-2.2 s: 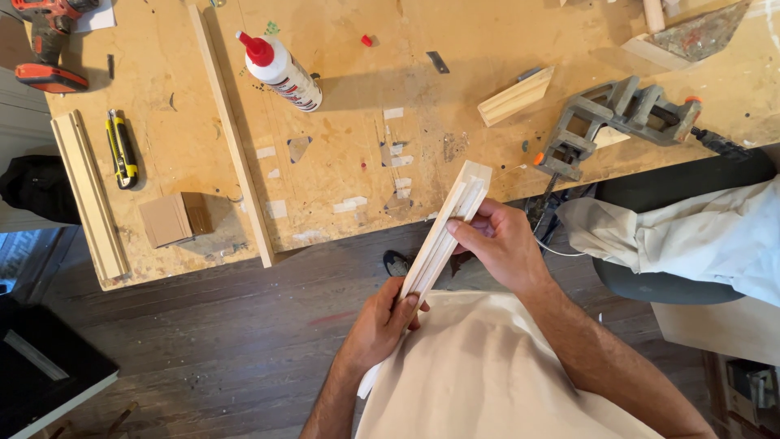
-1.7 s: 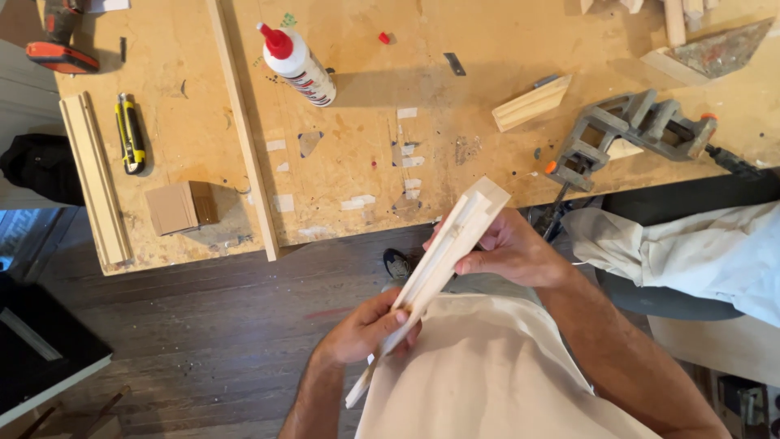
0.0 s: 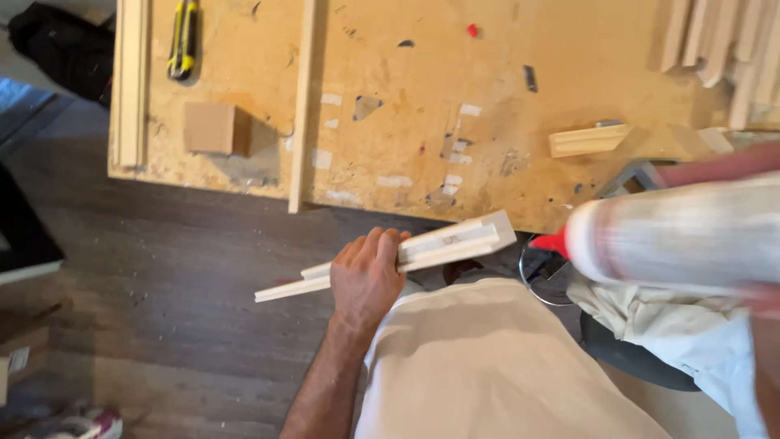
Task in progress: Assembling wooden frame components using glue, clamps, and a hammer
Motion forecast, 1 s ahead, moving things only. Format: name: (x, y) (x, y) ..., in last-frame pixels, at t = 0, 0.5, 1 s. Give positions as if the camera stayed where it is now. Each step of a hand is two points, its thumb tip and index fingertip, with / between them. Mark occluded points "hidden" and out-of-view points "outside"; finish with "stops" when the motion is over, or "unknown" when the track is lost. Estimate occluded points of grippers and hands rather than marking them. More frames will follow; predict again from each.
longer mitred wooden frame strip: (390, 266) (420, 261) (431, 247)
shorter mitred wooden frame strip: (402, 246) (439, 238) (447, 226)
left hand: (405, 237)/(395, 245) (424, 233)/(431, 239) (425, 225)/(439, 224)

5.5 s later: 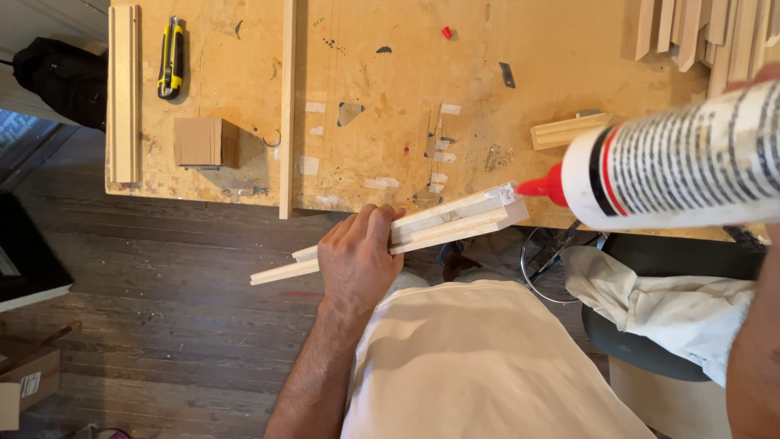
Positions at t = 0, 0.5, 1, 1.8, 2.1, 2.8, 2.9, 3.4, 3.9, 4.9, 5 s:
white glue bottle with red nozzle: hidden hidden (695, 36) outside stops
longer mitred wooden frame strip: (392, 245) (394, 239) (387, 228) (419, 218) (422, 173) (577, 194) (605, 197) outside outside (775, 165) (775, 165)
shorter mitred wooden frame strip: (405, 222) (406, 217) (399, 204) (432, 192) (444, 143) (452, 124) (452, 124) (452, 124) (456, 122) (465, 118) (451, 117)
grey metal corner clamp: hidden hidden (648, 180) (648, 180) (648, 180) (641, 179) (640, 178) (754, 205) (746, 205) (766, 189) (767, 185)
left hand: (399, 215)/(390, 223) (398, 210)/(390, 217) (383, 207)/(385, 210) (437, 193)/(434, 192) (447, 155)/(443, 146) (607, 219)/(603, 183) (645, 237)/(655, 207) outside (774, 170)/outside (466, 134)/(470, 104) (445, 133)/(452, 107)

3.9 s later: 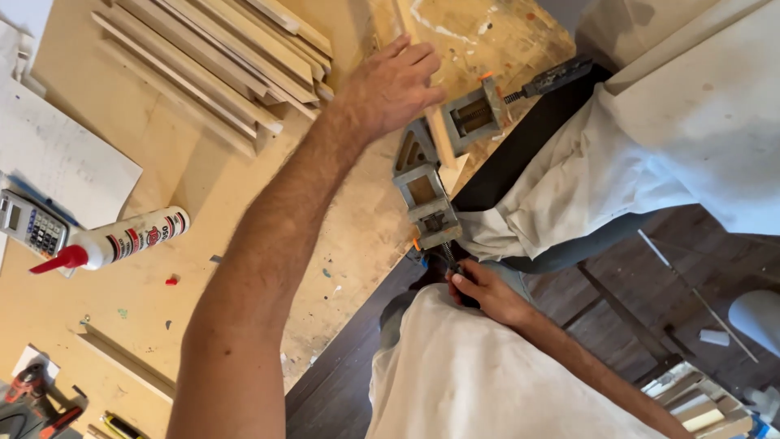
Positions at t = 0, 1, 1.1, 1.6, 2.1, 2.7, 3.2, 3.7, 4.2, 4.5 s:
longer mitred wooden frame strip: (414, 61) (410, 101) (410, 101) (410, 101) (410, 101) (410, 101) (409, 98) (418, 103) (405, 83) (407, 87)
shorter mitred wooden frame strip: (229, 327) (230, 319) (230, 318) (353, 261) (362, 220) (363, 212) (363, 212) (363, 212) (355, 204) (346, 207)
paint-stained triangular wooden block: (354, 116) (354, 116) (354, 116) (354, 116) (354, 116) (379, 136) (411, 150) (407, 145) (392, 177) (390, 175)
grey metal corner clamp: (433, 152) (424, 156) (418, 159) (424, 161) (425, 154) (423, 200) stops
left hand: (412, 110)/(430, 98) (245, 320)/(218, 313) (240, 327)/(220, 318) (357, 271)/(351, 261) (367, 219)/(360, 207) (360, 133)/(360, 98) (398, 139)/(395, 113) (387, 132)/(379, 111) (369, 209)/(357, 194) (374, 209)/(355, 183)
right hand: (454, 276)/(449, 282) (449, 275)/(448, 265) (444, 276)/(446, 264) (446, 276)/(445, 265) (443, 276)/(441, 265) (459, 142)/(461, 138) (389, 75)/(412, 75) (390, 65)/(422, 56) (415, 198)/(376, 162) (406, 199)/(369, 152)

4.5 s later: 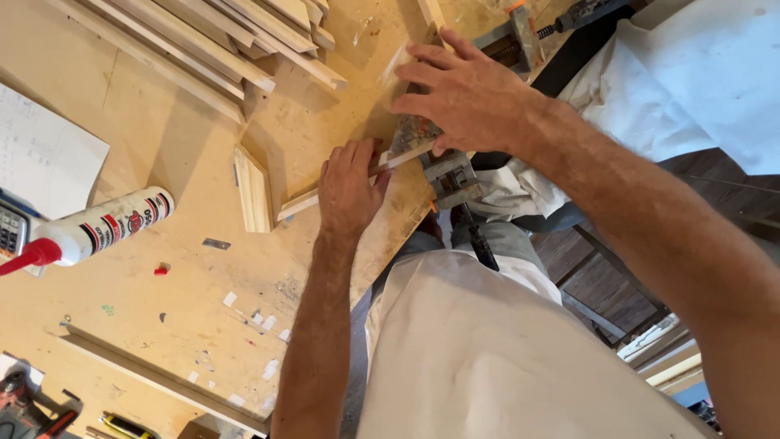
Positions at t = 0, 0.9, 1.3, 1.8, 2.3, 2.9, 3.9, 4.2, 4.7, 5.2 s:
longer mitred wooden frame strip: (434, 22) (461, 64) stops
shorter mitred wooden frame strip: (375, 168) (395, 224) stops
short wooden moulding offcut: (252, 190) (253, 178) (346, 209) (382, 213) (437, 181) (457, 152) (466, 146) stops
paint-stained triangular wooden block: (412, 132) (430, 103) (430, 103) (430, 103) (430, 103) (430, 103) (440, 77) stops
grey metal corner clamp: (461, 161) (461, 161) (461, 161) (461, 161) (461, 161) (461, 161) (471, 116) stops
left hand: (393, 172)/(371, 144) (272, 187)/(232, 170) (291, 210)/(275, 196) (377, 240)/(363, 225) (414, 203)/(402, 188) (421, 173)/(435, 158) (470, 112)/(413, 58) stops
right hand: (437, 157)/(394, 104) (492, 260)/(512, 231) (470, 247)/(476, 225) (406, 246)/(413, 213) (440, 190)/(438, 153) (462, 159)/(504, 123) (480, 239)/(489, 231) (487, 215)/(467, 241) (471, 241)/(471, 234) (466, 230)/(464, 242)

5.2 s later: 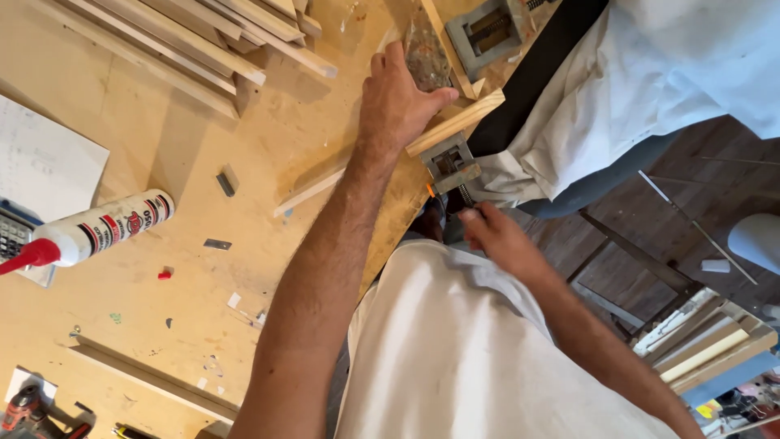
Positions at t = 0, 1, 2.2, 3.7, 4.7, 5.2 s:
longer mitred wooden frame strip: (445, 43) (445, 43) (429, 24) (435, 43) (424, 23) (424, 23)
paint-stained triangular wooden block: (425, 61) (424, 64) (427, 92) stops
grey metal corner clamp: (461, 95) (457, 97) (463, 85) (471, 116) (477, 103) (469, 156)
left hand: (458, 92)/(395, 42) (456, 92)/(397, 42) outside (453, 41)/(442, 17) outside (592, 59)/outside
right hand: (467, 213)/(466, 226) (454, 212)/(468, 227) (559, 34)/outside (572, 32)/(586, 43) (565, 36)/(567, 16) outside/(592, 1)

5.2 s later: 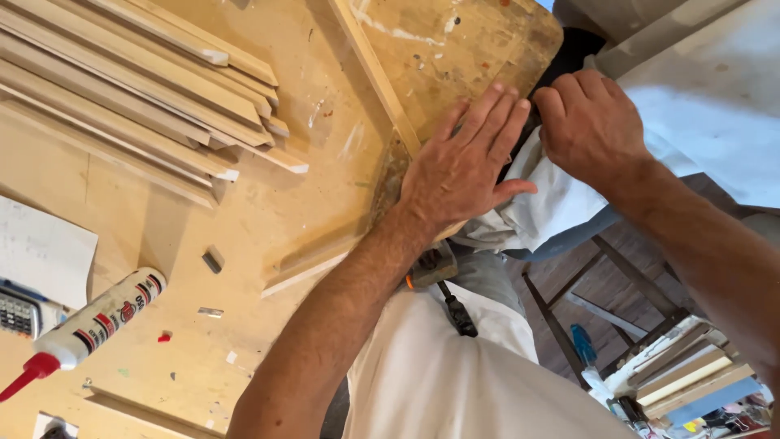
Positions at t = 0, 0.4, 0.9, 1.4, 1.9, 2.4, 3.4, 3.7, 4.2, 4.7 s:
shorter mitred wooden frame strip: (327, 265) (327, 265) (327, 265) (347, 277) (344, 278) (346, 269) (358, 267) (362, 269) (367, 262) (363, 270)
short wooden moulding offcut: (451, 229) (451, 229) (451, 229) (451, 229) (451, 229) (403, 244) (392, 246) stops
grey metal corner clamp: (436, 250) (432, 252) (446, 183) (441, 183) (439, 187) (439, 187) (429, 189) (437, 204) stops
left hand: (543, 190)/(525, 100) (536, 193)/(522, 112) (341, 247)/(338, 236) (340, 270)/(346, 248) (344, 266)/(345, 245) (340, 266)/(340, 249) (337, 264)/(337, 245) (338, 264)/(336, 246) (338, 265)/(336, 252) (339, 267)/(343, 258)
right hand: (559, 102)/(551, 107) (544, 125)/(566, 132) (477, 293)/(470, 275) (442, 303)/(453, 314) (439, 295)/(478, 251) (395, 260)/(417, 237) (449, 306)/(461, 293) (445, 312)/(464, 320) (465, 250)/(498, 212) (539, 218)/(551, 186)

